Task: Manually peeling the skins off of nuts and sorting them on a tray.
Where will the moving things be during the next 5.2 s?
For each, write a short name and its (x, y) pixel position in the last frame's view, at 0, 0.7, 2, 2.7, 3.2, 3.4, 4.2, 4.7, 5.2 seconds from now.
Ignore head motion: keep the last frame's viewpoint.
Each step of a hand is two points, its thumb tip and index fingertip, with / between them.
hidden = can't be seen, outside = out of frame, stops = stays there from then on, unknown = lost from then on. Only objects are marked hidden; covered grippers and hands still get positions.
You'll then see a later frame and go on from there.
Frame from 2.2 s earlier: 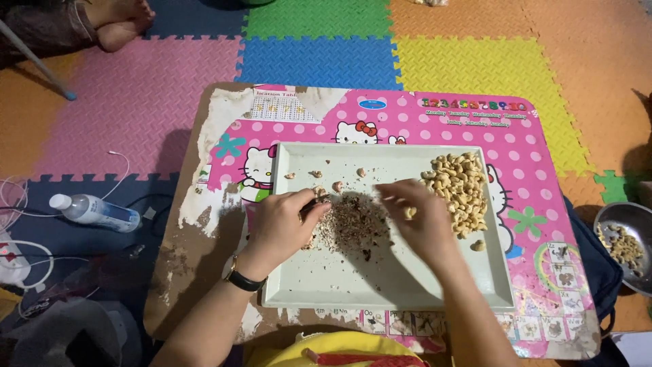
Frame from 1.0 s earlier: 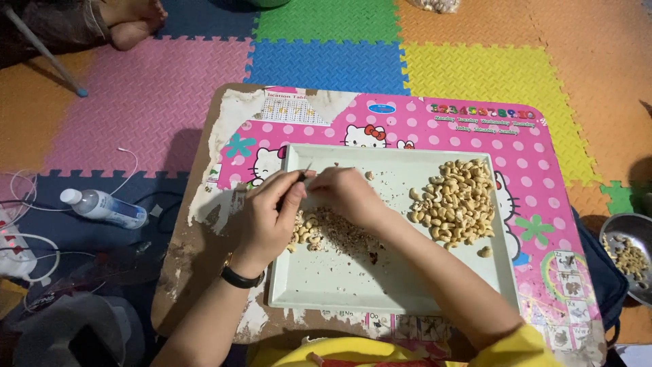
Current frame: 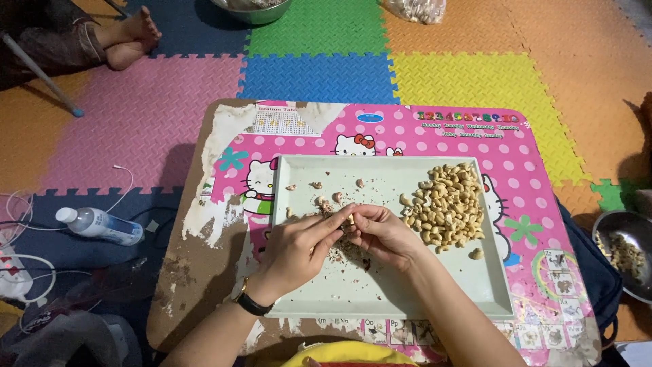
left hand: (341, 230)/(355, 209) (339, 225)/(351, 209) (331, 221)/(351, 203) (336, 223)/(353, 204) (330, 221)/(352, 206) (340, 222)/(356, 205) (332, 217)/(348, 201) stops

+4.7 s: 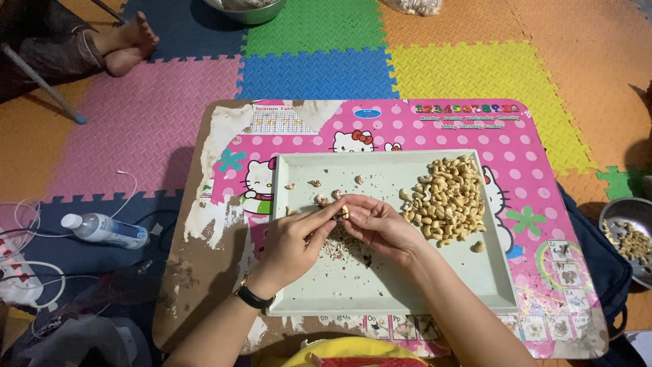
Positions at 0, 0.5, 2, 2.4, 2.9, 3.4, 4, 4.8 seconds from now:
right hand: (355, 216)/(345, 199) (354, 215)/(346, 202) (344, 222)/(345, 199) (349, 217)/(346, 201) (348, 216)/(343, 204) (347, 216)/(345, 204) (346, 220)/(344, 203) (344, 223)/(342, 204)

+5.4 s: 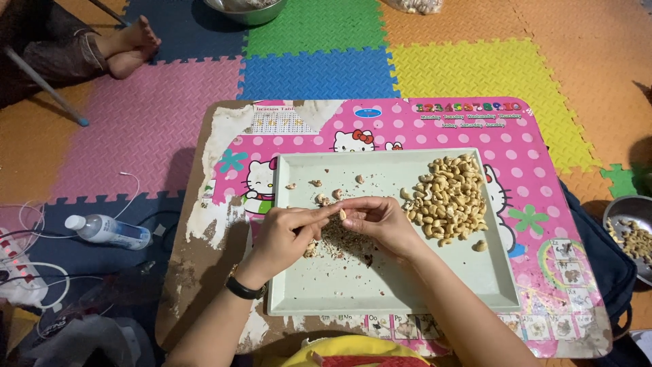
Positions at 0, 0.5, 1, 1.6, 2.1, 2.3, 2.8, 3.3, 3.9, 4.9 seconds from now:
left hand: (323, 221)/(339, 211) (330, 223)/(342, 208) (321, 217)/(338, 211) (320, 218)/(336, 215) (322, 218)/(337, 211) (321, 216)/(337, 205) (324, 220)/(340, 208) (327, 222)/(341, 206) (320, 216)/(335, 191) (303, 219)/(300, 200)
right hand: (343, 226)/(342, 205) (344, 222)/(343, 204) (340, 226)/(342, 207) (340, 228)/(343, 207) (343, 223)/(340, 204) (345, 221)/(344, 202) (347, 220)/(345, 203) (348, 222)/(344, 204) (349, 220)/(339, 205) (429, 204)/(425, 191)

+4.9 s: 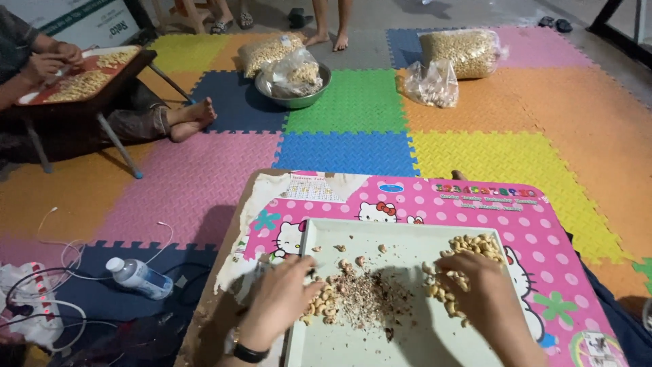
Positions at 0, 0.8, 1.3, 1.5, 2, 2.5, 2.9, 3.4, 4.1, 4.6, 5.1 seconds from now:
small black-handled peeling knife: hidden (301, 249) (293, 248) (296, 250) (325, 267) (351, 289) hidden hidden hidden hidden hidden
cashew nut: hidden hidden hidden hidden (357, 268) (364, 283) stops
left hand: (320, 282)/(318, 263) (309, 262)/(302, 252) (299, 250)/(301, 251) (302, 253)/(303, 253) (321, 264)/(333, 266) (346, 289)/(362, 272) (348, 291)/(365, 274) (349, 292)/(366, 279) (340, 294)/(363, 281) stops
right hand: (441, 277)/(437, 264) (396, 266)/(388, 257) (305, 277)/(304, 274) (305, 272)/(311, 270) (365, 268)/(356, 268) (374, 286)/(363, 277) (373, 288)/(364, 278) (370, 289)/(366, 279) (368, 289)/(363, 279) (366, 290)/(363, 279) (364, 293)/(365, 281)

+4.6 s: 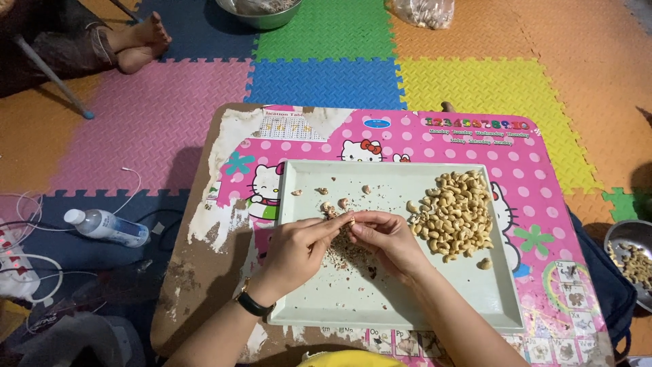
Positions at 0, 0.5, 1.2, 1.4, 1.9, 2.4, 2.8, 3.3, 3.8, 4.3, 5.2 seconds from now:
left hand: (331, 228)/(351, 216) (328, 228)/(352, 217) (335, 226)/(339, 224) (334, 224)/(349, 207) (334, 228)/(352, 215) (336, 229)/(356, 215) stops

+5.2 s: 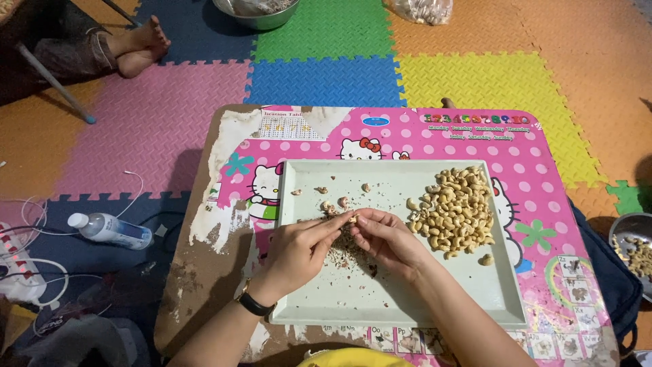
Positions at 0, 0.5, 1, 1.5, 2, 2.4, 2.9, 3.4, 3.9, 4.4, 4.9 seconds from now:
small black-handled peeling knife: hidden hidden hidden (335, 224) (335, 220) (334, 220) (334, 220) (333, 221) (279, 205) (296, 213) (331, 216)
left hand: (338, 231)/(353, 216) (338, 230)/(353, 221) (330, 227)/(354, 213) (335, 227)/(336, 230) (334, 223)/(341, 212) (337, 227)/(350, 212) (336, 229)/(353, 209) (326, 225)/(336, 212) (282, 214)/(283, 210) (304, 233)/(304, 231) (324, 214)/(338, 203)
right hand: (363, 220)/(354, 216) (363, 220)/(355, 218) (363, 220)/(354, 218) (361, 223)/(354, 213) (360, 223)/(356, 211) (359, 226)/(356, 211) (358, 228)/(355, 213) (354, 233)/(355, 215) (458, 221)/(457, 203) (370, 234)/(363, 214) (352, 232)/(351, 217)

